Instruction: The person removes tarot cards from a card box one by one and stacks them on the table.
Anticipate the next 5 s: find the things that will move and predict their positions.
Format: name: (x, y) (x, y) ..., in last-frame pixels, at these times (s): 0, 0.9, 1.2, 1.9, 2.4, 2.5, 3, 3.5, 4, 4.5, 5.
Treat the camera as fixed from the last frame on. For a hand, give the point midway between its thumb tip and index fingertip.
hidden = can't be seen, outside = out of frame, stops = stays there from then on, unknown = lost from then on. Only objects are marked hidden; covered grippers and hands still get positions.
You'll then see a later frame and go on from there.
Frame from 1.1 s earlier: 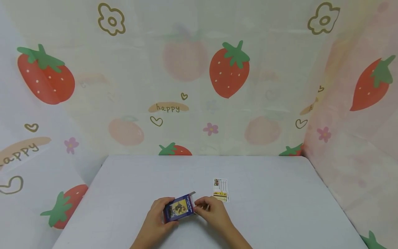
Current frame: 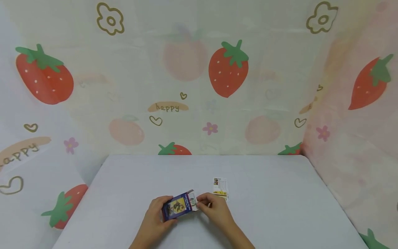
white tarot card with line drawing: (193, 201) (194, 197) (197, 195) (204, 189) (214, 179) (216, 179) (218, 184) (220, 185) stops
right hand: (195, 197) (201, 189) (204, 186) (214, 177) (222, 167) (223, 166) (222, 168) (221, 170) stops

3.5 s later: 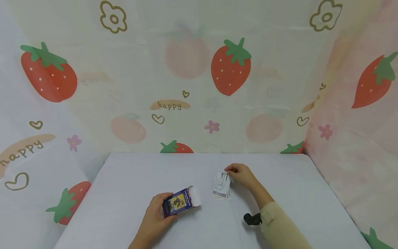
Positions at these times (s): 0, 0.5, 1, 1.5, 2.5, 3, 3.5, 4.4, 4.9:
right hand: (223, 168) (222, 170) (221, 171) (220, 170) (213, 175) (205, 182) (197, 191) (193, 197) (194, 199)

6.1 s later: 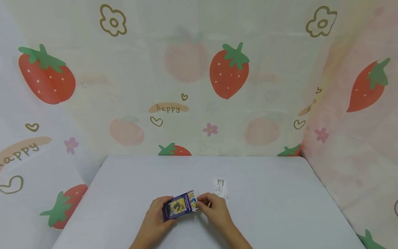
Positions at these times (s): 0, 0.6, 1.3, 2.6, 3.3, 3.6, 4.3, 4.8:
colorful tarot card with yellow and red medallion: (193, 201) (194, 199) (199, 195) (217, 193) (220, 186) (219, 185) (219, 187) (220, 189)
right hand: (195, 196) (197, 193) (206, 186) (224, 180) (225, 172) (222, 170) stops

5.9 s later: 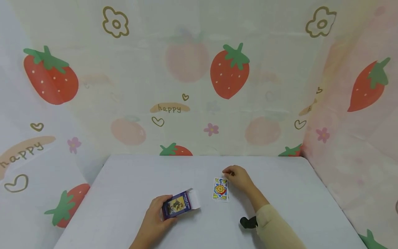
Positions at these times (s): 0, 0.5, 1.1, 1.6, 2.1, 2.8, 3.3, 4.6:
purple tarot card box: (177, 205) (177, 205) (179, 203) (186, 199) (188, 201) (186, 203) (185, 202) (183, 201)
tarot card with blue figure and yellow base: hidden hidden hidden hidden hidden (201, 199) (202, 196) (210, 190)
left hand: (174, 201) (175, 201) (177, 200) (183, 195) (185, 197) (182, 198) stops
right hand: (220, 171) (218, 171) (207, 183) (204, 189) (201, 193) (200, 195) (204, 191) (219, 180)

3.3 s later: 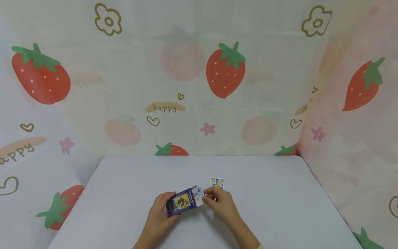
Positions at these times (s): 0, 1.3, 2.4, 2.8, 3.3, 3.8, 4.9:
tarot card with blue figure and yellow base: (198, 196) (207, 190) (218, 183) (219, 180) (217, 182) (217, 185) (218, 189)
right hand: (200, 191) (215, 180) (222, 168) (222, 165) (218, 165) (217, 168) (216, 173)

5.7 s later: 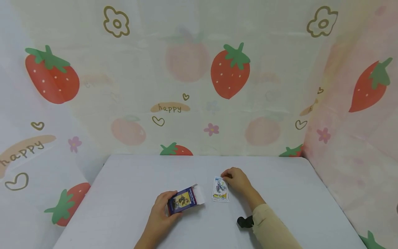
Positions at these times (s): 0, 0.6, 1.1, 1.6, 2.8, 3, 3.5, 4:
right hand: (219, 174) (219, 173) (218, 173) (217, 174) (208, 182) (205, 185) (200, 191) (198, 194)

